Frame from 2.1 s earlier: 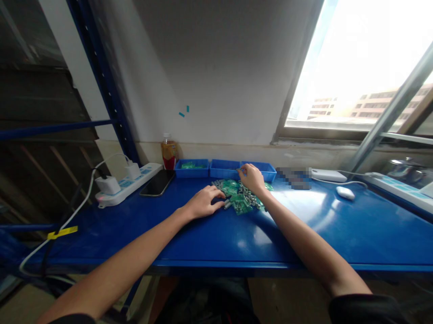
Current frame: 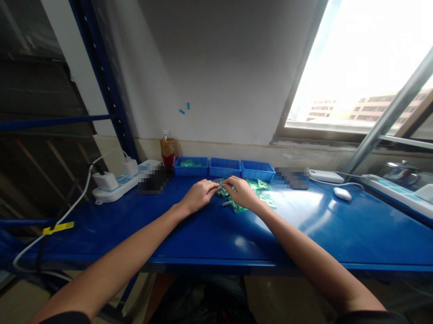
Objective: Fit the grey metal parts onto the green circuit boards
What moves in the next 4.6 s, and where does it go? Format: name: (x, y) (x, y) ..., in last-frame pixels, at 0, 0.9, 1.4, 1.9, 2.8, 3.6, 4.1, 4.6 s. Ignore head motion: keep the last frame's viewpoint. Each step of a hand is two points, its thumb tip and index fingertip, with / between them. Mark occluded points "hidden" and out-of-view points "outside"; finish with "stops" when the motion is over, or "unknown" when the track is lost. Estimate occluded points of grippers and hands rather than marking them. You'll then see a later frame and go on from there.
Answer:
small grey metal part: (226, 203) (226, 203) (226, 203) (226, 203) (226, 203) (226, 203) (224, 199) (221, 188)
left hand: (219, 190)/(222, 189) (218, 191)/(222, 187) (217, 187)/(218, 188) (220, 188)/(220, 186) (218, 186)/(219, 188) (220, 189)/(219, 192) (223, 200)/(221, 200) (219, 189)/(219, 194)
right hand: (223, 185)/(223, 188) (223, 184)/(227, 194) (221, 190)/(220, 185) (223, 185)/(227, 193) (221, 190)/(220, 185) (224, 180)/(226, 182) (233, 174)/(234, 172) (222, 192)/(222, 190)

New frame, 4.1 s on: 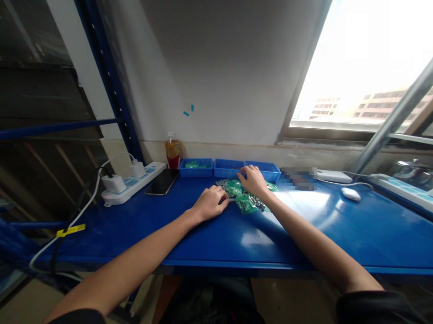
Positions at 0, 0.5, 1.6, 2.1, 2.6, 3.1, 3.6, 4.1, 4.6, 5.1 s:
small grey metal part: (231, 200) (227, 189) (228, 190) (227, 188) (225, 188) (228, 187) (242, 168) hidden hidden hidden
left hand: (230, 200)/(227, 201) (225, 190)/(225, 195) (227, 191)/(227, 191) (228, 193)/(227, 187) (225, 188)/(222, 199) (228, 189)/(227, 193) (219, 192)/(224, 184) (222, 192)/(221, 192) (222, 188)/(226, 189) (225, 190)/(227, 190)
right hand: (238, 174)/(239, 173) (228, 193)/(228, 191) (229, 190)/(230, 195) (230, 189)/(232, 194) (228, 194)/(226, 190) (229, 192)/(228, 188) (243, 167)/(244, 170) (232, 192)/(231, 185) (228, 193)/(227, 192) (228, 193)/(228, 187)

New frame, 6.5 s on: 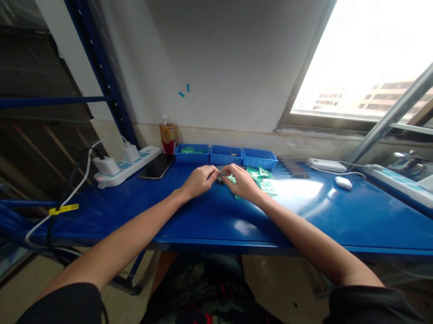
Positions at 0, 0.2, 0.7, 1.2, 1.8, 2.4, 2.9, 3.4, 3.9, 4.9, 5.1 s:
small grey metal part: (221, 173) (227, 163) hidden hidden hidden hidden hidden hidden hidden hidden hidden
small grey metal part: hidden hidden hidden (217, 173) (219, 175) (220, 172) (219, 174) (219, 173) (219, 171) (235, 156) (239, 152)
left hand: (219, 173)/(218, 178) (219, 176)/(221, 176) (218, 182)/(217, 181) (218, 175)/(217, 177) (217, 175)/(217, 181) (216, 175)/(217, 178) (219, 178)/(219, 175) (217, 175)/(217, 176) (216, 173)/(216, 178) (217, 183)/(221, 172) (216, 182)/(216, 178)
right hand: (222, 178)/(222, 173) (229, 165)/(229, 167) (232, 165)/(235, 162) (218, 179)/(219, 180) (219, 178)/(218, 177) (219, 178)/(219, 173) (221, 175)/(223, 182) (220, 176)/(220, 177) (220, 178)/(220, 172) (238, 156)/(239, 156) (241, 152)/(242, 151)

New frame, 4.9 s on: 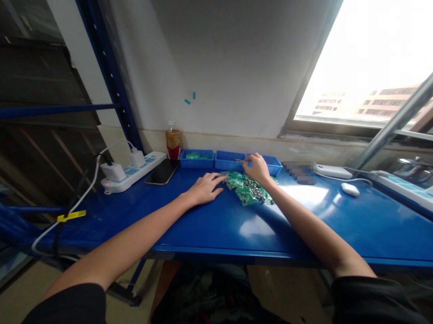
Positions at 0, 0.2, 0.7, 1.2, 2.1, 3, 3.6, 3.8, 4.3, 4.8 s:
small grey metal part: hidden hidden (218, 182) (225, 178) (228, 181) stops
left hand: (223, 189)/(228, 178) (222, 189)/(222, 184) (216, 183)/(215, 184) (224, 182)/(224, 184) (225, 183)/(226, 184) (225, 186)/(227, 184) stops
right hand: (243, 162)/(244, 162) (246, 158)/(247, 157) (254, 172)/(248, 166) (233, 185)/(229, 176) (229, 187)/(228, 181) (230, 184)/(231, 185) stops

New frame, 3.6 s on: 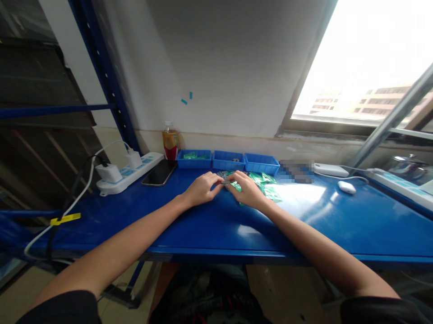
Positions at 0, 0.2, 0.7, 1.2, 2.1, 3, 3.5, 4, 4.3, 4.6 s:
small grey metal part: hidden hidden hidden hidden hidden hidden (219, 178) (228, 175) stops
left hand: (222, 187)/(224, 185) (222, 187)/(224, 184) (222, 187)/(225, 184) (222, 187)/(225, 184) (222, 186)/(224, 182) (208, 177)/(213, 179) (218, 180)/(218, 178) (230, 174)/(229, 177) (227, 180)/(227, 181) (224, 180)/(225, 185)
right hand: (227, 185)/(227, 183) (227, 184)/(227, 184) (227, 185)/(227, 183) (227, 183)/(227, 186) (228, 183)/(228, 187) (236, 159)/(241, 154) (228, 183)/(229, 178) (228, 180)/(230, 178) (228, 182)/(227, 182) (227, 183)/(226, 180)

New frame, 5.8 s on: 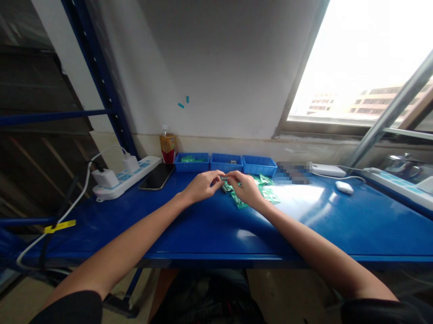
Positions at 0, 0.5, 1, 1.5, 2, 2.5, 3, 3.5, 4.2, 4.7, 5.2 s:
left hand: (224, 182)/(226, 178) (222, 180)/(224, 179) (224, 182)/(226, 181) (225, 184)/(225, 178) (224, 181)/(225, 182) (225, 182)/(225, 181) (226, 183)/(226, 183) (224, 181)/(226, 182) (222, 177)/(224, 182) (224, 181)/(223, 188) (221, 176)/(220, 189)

